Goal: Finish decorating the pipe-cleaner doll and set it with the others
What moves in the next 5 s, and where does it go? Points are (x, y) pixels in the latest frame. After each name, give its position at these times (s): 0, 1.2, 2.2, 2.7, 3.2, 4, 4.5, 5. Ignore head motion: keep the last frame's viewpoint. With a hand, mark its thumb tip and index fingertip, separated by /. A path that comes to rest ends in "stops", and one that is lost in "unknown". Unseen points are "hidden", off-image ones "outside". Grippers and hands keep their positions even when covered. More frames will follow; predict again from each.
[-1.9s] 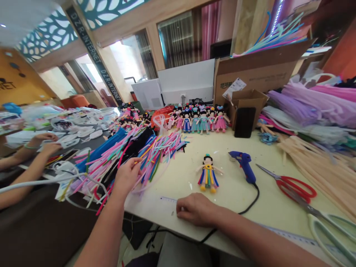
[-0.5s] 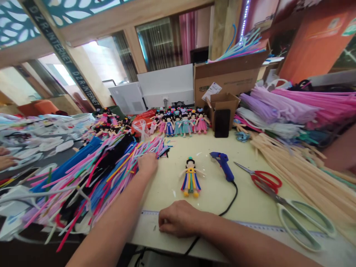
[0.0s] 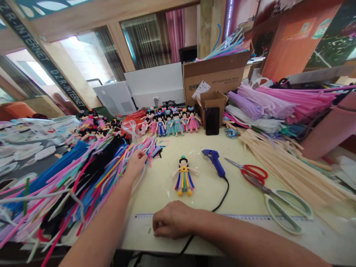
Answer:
left hand: (146, 156)/(146, 158) (185, 170)/(186, 170) (184, 167)/(184, 171) (180, 161)/(183, 166) (183, 170)/(184, 172) (184, 170)/(183, 175) (182, 163)/(181, 167) (182, 163)/(182, 169)
right hand: (155, 242)/(154, 236) (191, 165)/(188, 166) (192, 165)/(192, 169) (190, 166)/(190, 170) (191, 167)/(187, 170) (189, 168)/(189, 170) (186, 169)/(186, 173) (189, 165)/(185, 169)

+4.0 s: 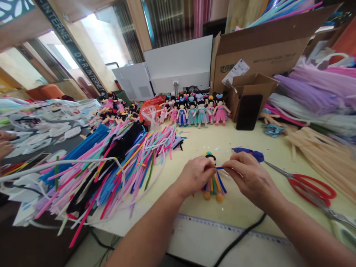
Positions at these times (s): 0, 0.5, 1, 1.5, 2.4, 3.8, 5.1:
short blue pipe cleaner: (219, 168) (216, 164) (217, 164) (218, 170) (218, 163) (219, 165) (224, 159)
left hand: (215, 170)/(214, 175) (214, 161)/(213, 165) (216, 161)/(214, 168) (216, 176)/(214, 179) (217, 157)/(217, 165) (217, 157)/(216, 167) (230, 157)/(219, 163)

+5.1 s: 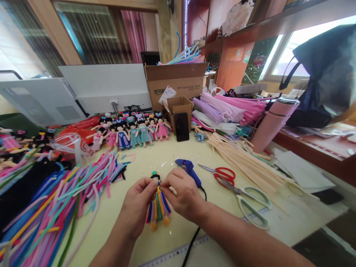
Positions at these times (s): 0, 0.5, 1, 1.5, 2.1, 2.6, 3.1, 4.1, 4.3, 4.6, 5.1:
short blue pipe cleaner: (159, 182) (162, 182) (166, 189) (164, 188) (162, 183) (166, 185) (165, 190) (163, 186) (163, 185) (162, 182) (162, 180)
left hand: (162, 181)/(156, 188) (162, 181)/(159, 186) (166, 191)/(168, 193) (161, 188)/(161, 193) (163, 181)/(159, 186) (167, 189)/(167, 187) (165, 191)/(165, 197) (165, 187)/(162, 191) (165, 186)/(162, 189) (164, 182)/(160, 186) (164, 181)/(159, 184)
right hand: (162, 185)/(164, 193) (162, 183)/(165, 186) (170, 190)/(170, 195) (167, 186)/(169, 190) (164, 184)/(167, 188) (170, 187)/(171, 191) (169, 189)/(169, 192) (165, 183)/(165, 188) (165, 182)/(165, 188) (166, 181)/(165, 186) (165, 181)/(164, 184)

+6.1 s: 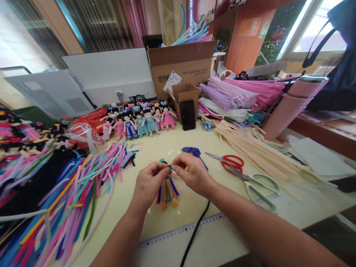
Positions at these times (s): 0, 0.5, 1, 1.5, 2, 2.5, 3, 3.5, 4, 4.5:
short blue pipe cleaner: (170, 168) (168, 167) (171, 172) (171, 177) (170, 172) (161, 167) (148, 165) (150, 163) stops
blue hot glue gun: (194, 152) (194, 152) (194, 152) (194, 152) (194, 152) (194, 152) (190, 152) (182, 159) stops
left hand: (172, 170)/(170, 170) (169, 168)/(167, 169) (173, 173)/(170, 175) (174, 177)/(170, 182) (173, 173)/(168, 179) (163, 170)/(159, 170) (152, 166)/(147, 166) stops
right hand: (174, 167)/(174, 170) (173, 167)/(171, 167) (173, 170)/(172, 173) (172, 174)/(175, 179) (174, 169)/(175, 177) (197, 149)/(201, 151) (185, 159)/(184, 159) (176, 167)/(169, 166) (175, 167)/(170, 170) (175, 167)/(173, 171)

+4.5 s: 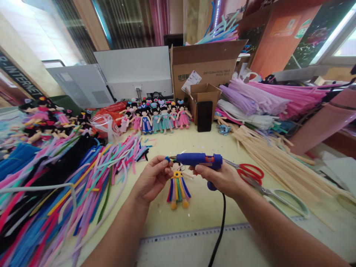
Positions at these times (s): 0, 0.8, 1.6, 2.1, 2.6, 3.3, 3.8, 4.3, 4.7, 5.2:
short blue pipe cleaner: (167, 159) (167, 160) (169, 164) (169, 167) (168, 167) (168, 167) (168, 167) (166, 165) stops
left hand: (171, 162)/(166, 162) (170, 163)/(166, 161) (171, 166)/(168, 164) (172, 169)/(169, 169) (171, 170)/(167, 168) (170, 169)/(167, 168) (171, 170)/(167, 168) (169, 167)/(166, 165) (167, 164)/(164, 162) (167, 166)/(164, 162)
right hand: (194, 168)/(189, 172) (195, 167)/(193, 173) (196, 166)/(193, 174) (197, 164)/(194, 174) (197, 163)/(196, 175) (197, 163)/(197, 174) (196, 164)/(198, 175) (196, 164)/(197, 174) (197, 167)/(195, 161) (240, 165)/(239, 165)

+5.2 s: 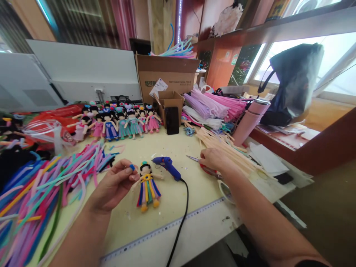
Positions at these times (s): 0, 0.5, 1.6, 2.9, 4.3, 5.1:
short blue pipe cleaner: (132, 168) (132, 169) (139, 177) (141, 172) (135, 165) (150, 171)
red-handled scissors: (206, 166) (189, 142) (165, 191) (163, 191) (180, 168) (186, 163)
left hand: (134, 170)/(130, 167) (133, 172)/(130, 172) (140, 179)/(139, 177) (143, 172)/(142, 173) (136, 167)/(132, 166) (155, 173)/(149, 173)
right hand: (201, 160)/(201, 160) (189, 137)/(189, 138) (146, 184)/(155, 184) (147, 182)/(151, 183) (168, 157)/(172, 156) (153, 172)/(150, 174)

